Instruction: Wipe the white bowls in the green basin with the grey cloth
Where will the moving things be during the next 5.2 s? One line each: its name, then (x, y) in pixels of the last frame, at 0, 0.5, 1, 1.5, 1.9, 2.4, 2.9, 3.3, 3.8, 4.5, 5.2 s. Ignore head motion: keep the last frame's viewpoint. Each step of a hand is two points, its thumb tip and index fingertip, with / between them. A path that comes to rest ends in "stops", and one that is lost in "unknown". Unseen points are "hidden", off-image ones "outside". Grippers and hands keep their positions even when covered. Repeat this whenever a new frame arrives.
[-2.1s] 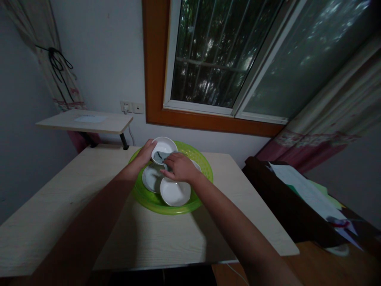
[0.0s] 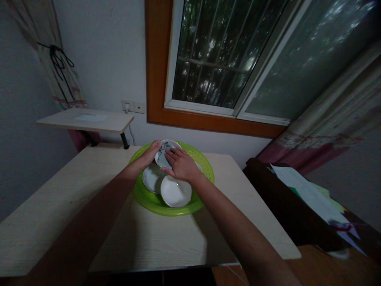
right hand: (161, 170)/(164, 155) (165, 167)/(166, 165) (159, 178)/(158, 162) (162, 166)/(168, 160) (161, 174)/(161, 166) (160, 172)/(166, 155) (161, 173)/(163, 167) (160, 170)/(162, 156) (162, 168)/(170, 165) (163, 167)/(164, 156) (165, 165)/(161, 154)

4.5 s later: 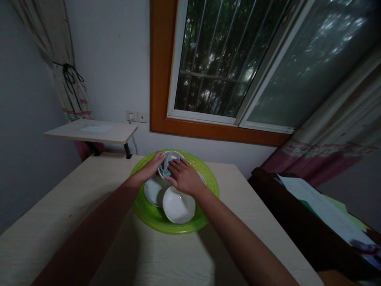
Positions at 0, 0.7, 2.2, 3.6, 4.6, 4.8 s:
right hand: (166, 178)/(167, 167) (169, 177)/(164, 165) (166, 184)/(169, 179) (163, 189)/(163, 177) (166, 178)/(172, 176) (165, 184)/(169, 181)

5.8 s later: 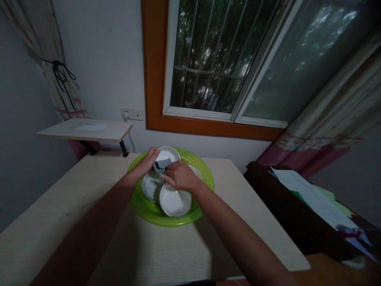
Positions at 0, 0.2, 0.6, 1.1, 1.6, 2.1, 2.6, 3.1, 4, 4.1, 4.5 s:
right hand: (160, 179)/(167, 177) (159, 186)/(161, 175) (160, 180)/(164, 161) (162, 177)/(167, 171) (159, 181)/(159, 164) (160, 176)/(167, 166) (159, 188)/(157, 168) (159, 179)/(163, 161) (166, 176)/(160, 169) (164, 177)/(159, 164) (162, 175)/(169, 159)

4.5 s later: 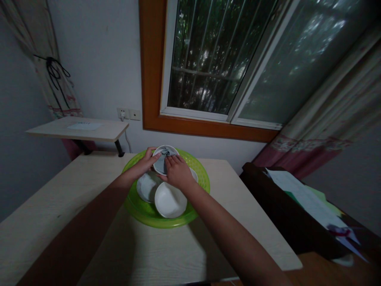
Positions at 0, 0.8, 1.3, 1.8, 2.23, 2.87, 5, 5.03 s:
left hand: (160, 154)/(159, 151) (160, 154)/(159, 151) (160, 154)/(159, 150) (157, 151)/(156, 147) (155, 150)/(154, 146) (156, 151)/(152, 145) unknown
right hand: (157, 175)/(165, 159) (161, 177)/(156, 165) (156, 176)/(165, 163) (161, 175)/(156, 167) (159, 173)/(163, 171) (160, 173)/(166, 169) (167, 169)/(166, 170) (167, 169)/(166, 170)

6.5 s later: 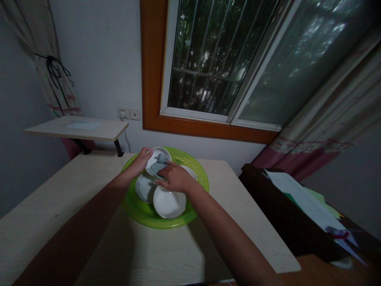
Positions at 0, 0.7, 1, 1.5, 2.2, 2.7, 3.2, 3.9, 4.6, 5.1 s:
grey cloth: (158, 164) (161, 161) (159, 164) (160, 163) (158, 163) (157, 165) (162, 159) (161, 157) (160, 161) (155, 164)
left hand: (154, 150)/(152, 152) (151, 149)/(150, 151) (152, 149)/(152, 151) (151, 148)/(151, 150) (151, 148)/(154, 147) (154, 149)/(156, 145) unknown
right hand: (156, 183)/(159, 176) (162, 171)/(163, 171) (157, 176)/(156, 176) (165, 173)/(160, 173) (158, 178)/(156, 175) (155, 179)/(150, 171) (162, 174)/(161, 173) (165, 169)/(162, 169) (157, 177)/(159, 169) (153, 186)/(152, 170)

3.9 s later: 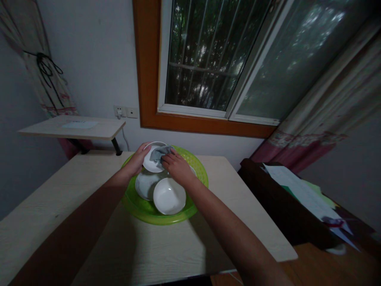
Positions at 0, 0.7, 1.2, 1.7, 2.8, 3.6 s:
grey cloth: (160, 155) (159, 158) (154, 162) (152, 164) (160, 164) (156, 162)
right hand: (164, 166)/(162, 167) (156, 175)/(158, 166) (152, 183)/(151, 168) (153, 177)/(150, 161) (161, 168)/(160, 167) (155, 176)/(155, 167)

